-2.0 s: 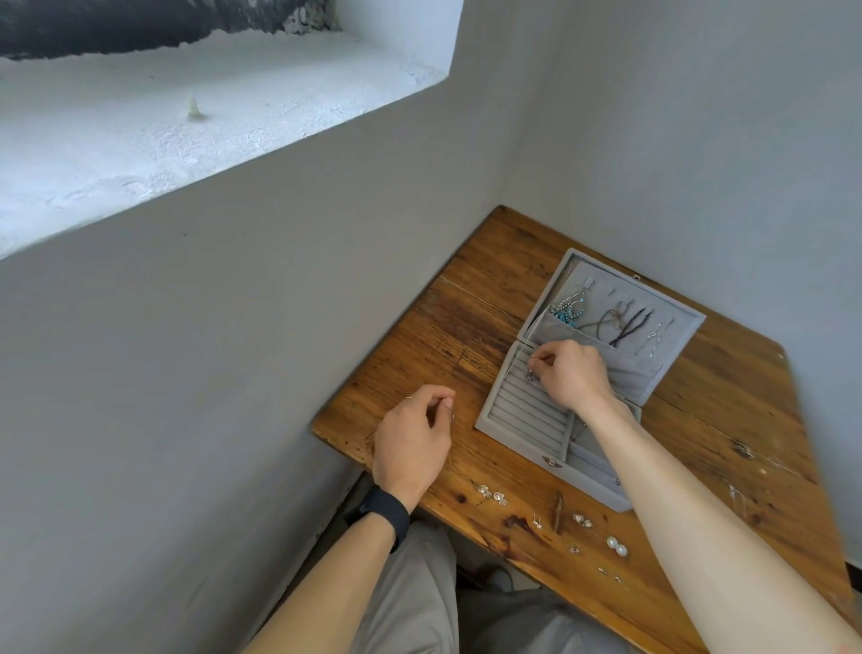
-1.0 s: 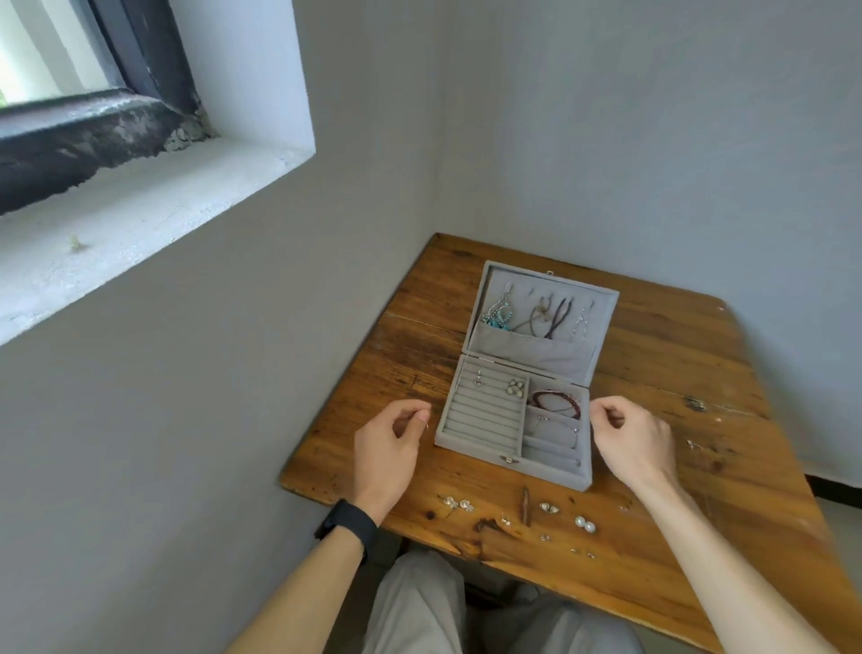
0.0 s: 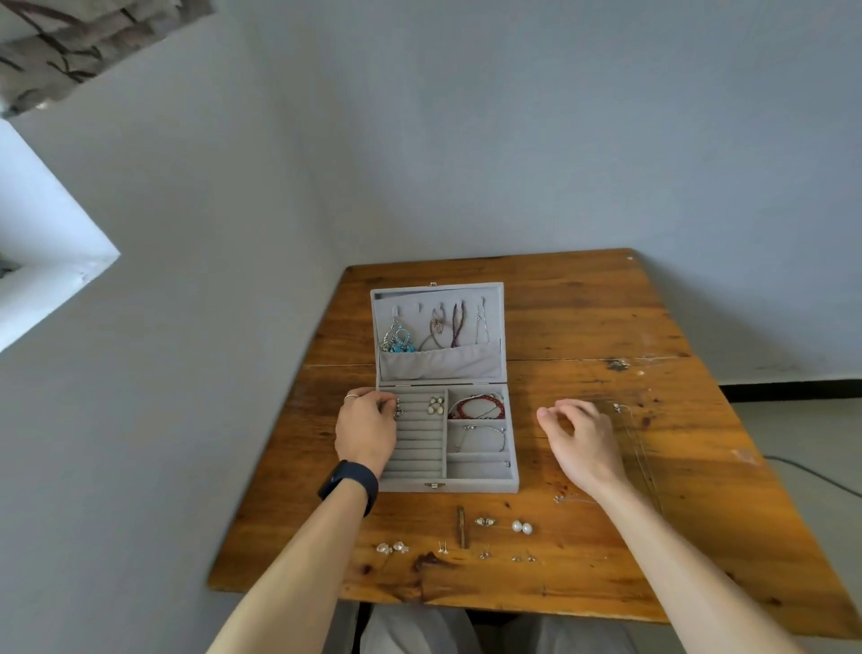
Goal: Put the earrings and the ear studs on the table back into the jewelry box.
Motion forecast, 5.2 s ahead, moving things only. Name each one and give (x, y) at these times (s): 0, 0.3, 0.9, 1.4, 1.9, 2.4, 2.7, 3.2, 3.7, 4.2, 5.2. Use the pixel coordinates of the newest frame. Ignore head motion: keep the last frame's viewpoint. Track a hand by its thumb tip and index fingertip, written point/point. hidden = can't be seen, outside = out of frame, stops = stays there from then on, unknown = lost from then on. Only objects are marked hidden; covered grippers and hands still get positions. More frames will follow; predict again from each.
gold-rimmed round stud: (490, 522) (490, 522) (490, 522) (490, 522) (490, 522) (490, 522) (490, 522) (490, 522) (493, 517) (486, 491) (438, 421)
gold-rimmed round stud: (481, 521) (481, 521) (481, 521) (481, 521) (481, 521) (481, 521) (481, 521) (481, 521) (483, 517) (404, 484) (335, 479)
left hand: (388, 398)/(393, 396) (387, 394)/(393, 390) (391, 394)/(396, 391) (402, 411)/(392, 395) (398, 422)/(394, 400) (404, 414)/(396, 392) (400, 416)/(394, 387) (433, 489)/(434, 456) (480, 513)/(482, 496) (401, 492)/(403, 484) (328, 484)/(332, 479)
right hand: (543, 410)/(546, 417) (539, 411)/(541, 420) (538, 414)/(540, 421) (536, 415)/(539, 422) (538, 415)/(540, 423) (538, 414)/(540, 422) (537, 416)/(539, 421) (547, 462)/(540, 444) (495, 522)/(494, 497) (490, 502)/(484, 495) (440, 421)/(430, 417)

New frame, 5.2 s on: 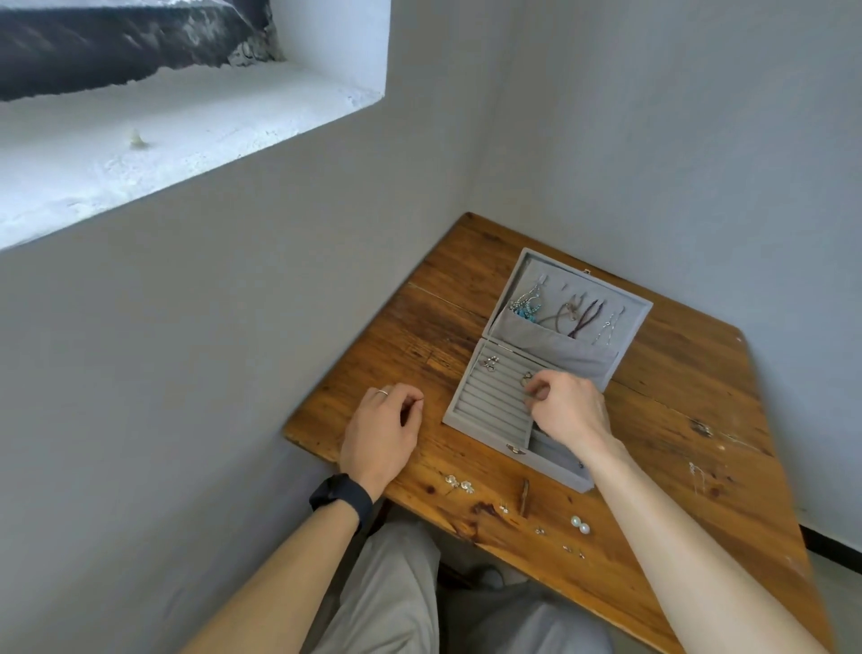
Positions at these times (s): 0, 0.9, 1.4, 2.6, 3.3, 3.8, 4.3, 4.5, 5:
gold-rimmed round stud: (420, 401) (508, 396) (519, 398) stops
flower-shaped stud: (466, 485) (466, 485) (466, 485) (466, 485) (466, 485) (466, 485) (466, 485) (466, 486) (518, 442)
flower-shaped stud: (451, 480) (451, 480) (451, 480) (451, 480) (451, 480) (451, 480) (451, 480) (455, 483) (410, 412)
left hand: (418, 402)/(421, 399) (511, 394)/(511, 395) (522, 393)/(525, 394) (503, 410)/(519, 388) (515, 413)/(527, 389) (508, 414)/(522, 389) (451, 479)/(462, 451) (460, 483)/(469, 463) (413, 414)/(419, 411)
right hand: (535, 399)/(525, 390) (573, 447)/(594, 418) (572, 446)/(599, 418) (570, 449)/(595, 420) (570, 448)/(594, 418) (572, 448)/(594, 420) (489, 501)/(495, 474) (470, 497)/(478, 475) (523, 447)/(519, 438)

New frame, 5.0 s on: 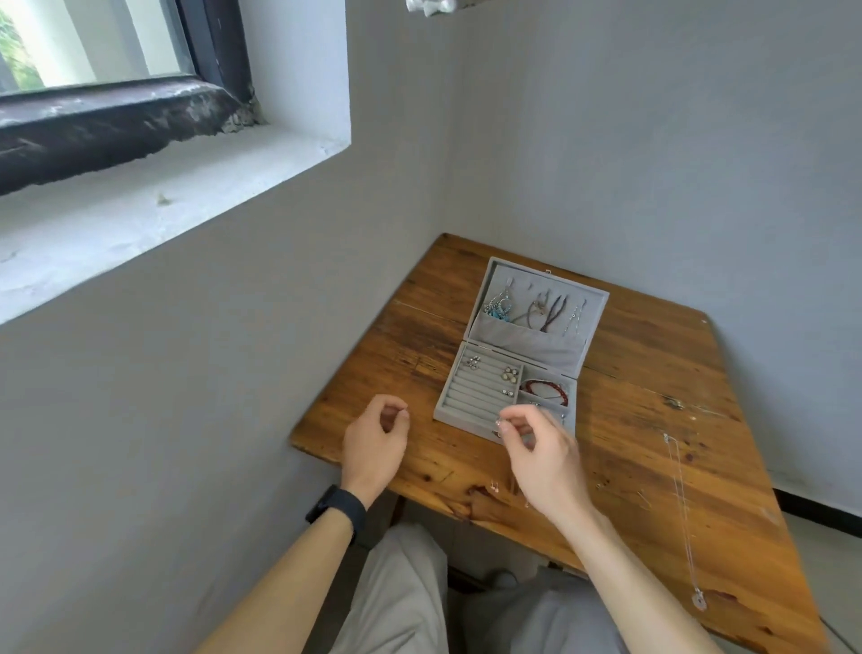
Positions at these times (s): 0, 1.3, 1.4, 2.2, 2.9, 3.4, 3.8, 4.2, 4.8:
flower-shaped stud: (500, 423) (484, 384) stops
flower-shaped stud: (403, 410) (409, 407) (410, 407) (427, 388) (483, 381) stops
left hand: (405, 411)/(410, 407) (408, 407)/(409, 402) (408, 407)/(409, 403) (425, 389)/(429, 383) (488, 375)/(483, 378) (487, 375)/(486, 372) (478, 378)/(487, 366) stops
right hand: (503, 427)/(499, 419) (482, 375)/(481, 376) (485, 372)/(484, 376) (545, 412)/(548, 400) (551, 427)/(548, 423) (549, 428)/(546, 425) (550, 429)/(546, 424) (503, 384)/(508, 374) (490, 380)/(492, 366)

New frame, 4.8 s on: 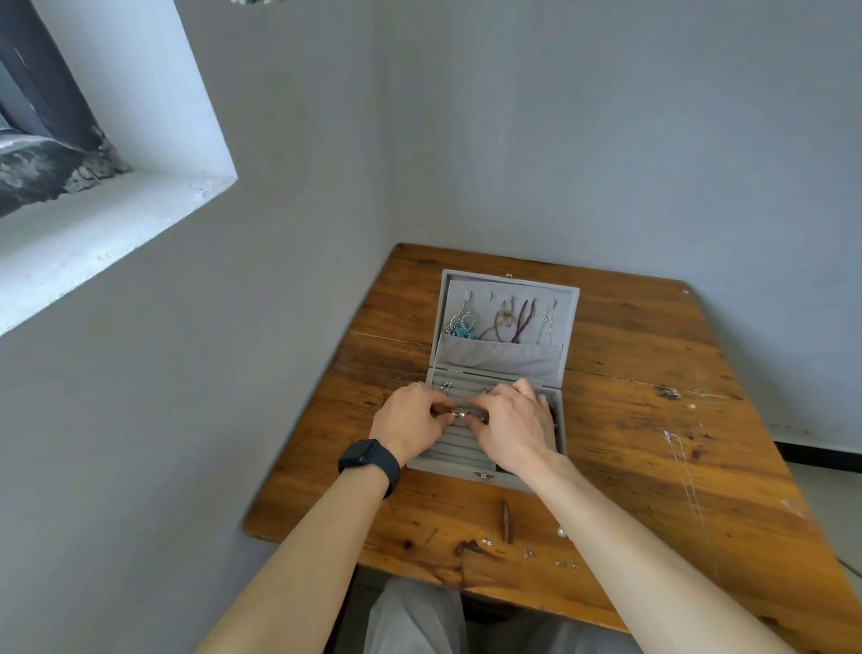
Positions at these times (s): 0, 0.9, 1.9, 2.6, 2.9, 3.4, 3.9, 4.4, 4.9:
large pearl stud: (562, 531) (562, 531) (569, 528) (440, 447) (429, 405) (435, 405) (432, 406) stops
large pearl stud: (572, 534) (572, 534) (577, 533) (554, 499) (512, 452) (508, 450) (496, 424) (434, 404) (434, 407)
left hand: (453, 410)/(458, 397) (448, 424)/(459, 405) (570, 519)/(570, 506) (434, 451)/(445, 444) (421, 412)/(430, 398) (429, 402)/(436, 395) (428, 404)/(435, 395) (414, 420)/(426, 401) (411, 419)/(422, 401)
right hand: (464, 410)/(466, 391) (528, 433)/(519, 418) (575, 534)/(572, 524) (557, 506)/(555, 498) (516, 460)/(510, 447) (513, 457)/(506, 446) (496, 429)/(497, 412) (439, 400)/(435, 392) (435, 407)/(438, 398)

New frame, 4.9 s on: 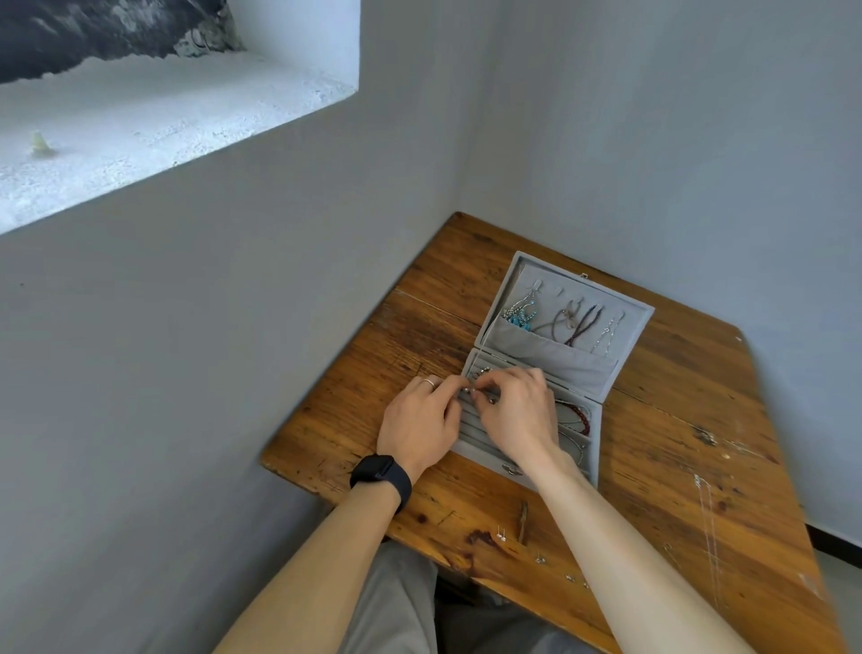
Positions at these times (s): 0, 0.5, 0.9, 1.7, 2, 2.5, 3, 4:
tiny silver stud: hidden hidden hidden hidden (586, 590) (559, 519) (464, 418) (458, 418)
tiny silver stud: hidden hidden hidden hidden (591, 591) (589, 592) (570, 540) (465, 421)
left hand: (450, 396)/(463, 380) (449, 398)/(464, 382) (463, 418)/(464, 385) (582, 580)/(579, 567) (584, 579)/(578, 562) (556, 515)/(552, 506) (468, 415)/(463, 415) (445, 447)/(452, 413)
right hand: (474, 390)/(478, 382) (480, 391)/(482, 375) (554, 450)/(551, 436) (586, 602)/(591, 584) (587, 601)/(591, 594) (586, 593)/(583, 591) (570, 542)/(567, 540) (468, 417)/(464, 418)

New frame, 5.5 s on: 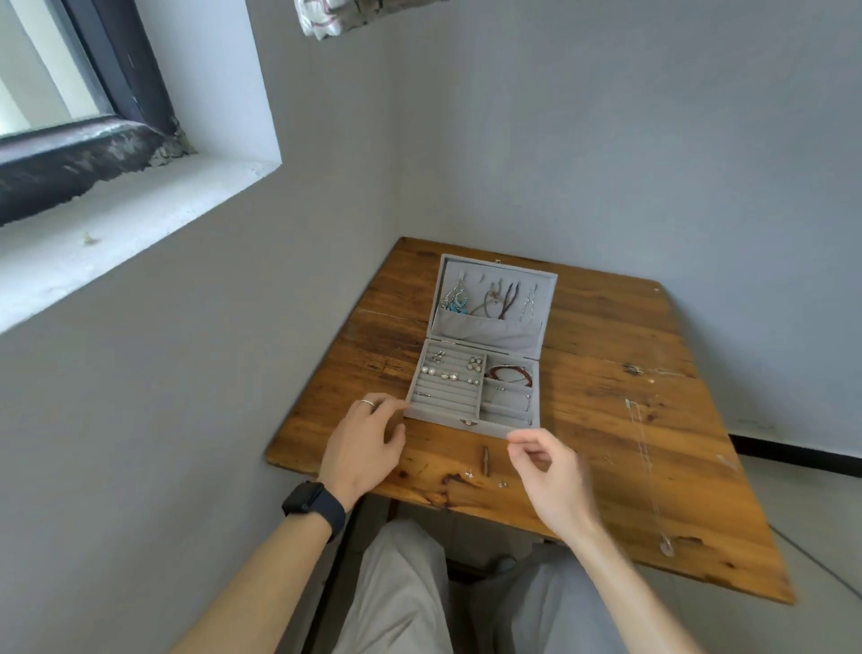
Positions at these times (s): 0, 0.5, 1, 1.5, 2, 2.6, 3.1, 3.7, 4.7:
small crystal stud: (466, 473) (466, 473) (453, 474) (417, 453) (401, 419) (400, 419) (397, 419) (451, 399) hidden
small crystal stud: (470, 475) (470, 475) (470, 475) (472, 478) (461, 416) (446, 397) (443, 398) hidden hidden
left hand: (402, 423)/(409, 403) (460, 479)/(461, 463) (448, 463)/(449, 459) (413, 452)/(414, 451) (396, 419)/(400, 419) (395, 418)/(397, 420) (393, 418)/(395, 418) (455, 396)/(453, 397) (436, 420)/(458, 400)
right hand: (511, 449)/(506, 440) (510, 507)/(516, 493) (511, 508)/(515, 492) (473, 479)/(477, 468) (464, 416)/(460, 411) (447, 392)/(447, 387) (468, 394)/(461, 387) (531, 480)/(533, 474) (532, 484)/(534, 477)

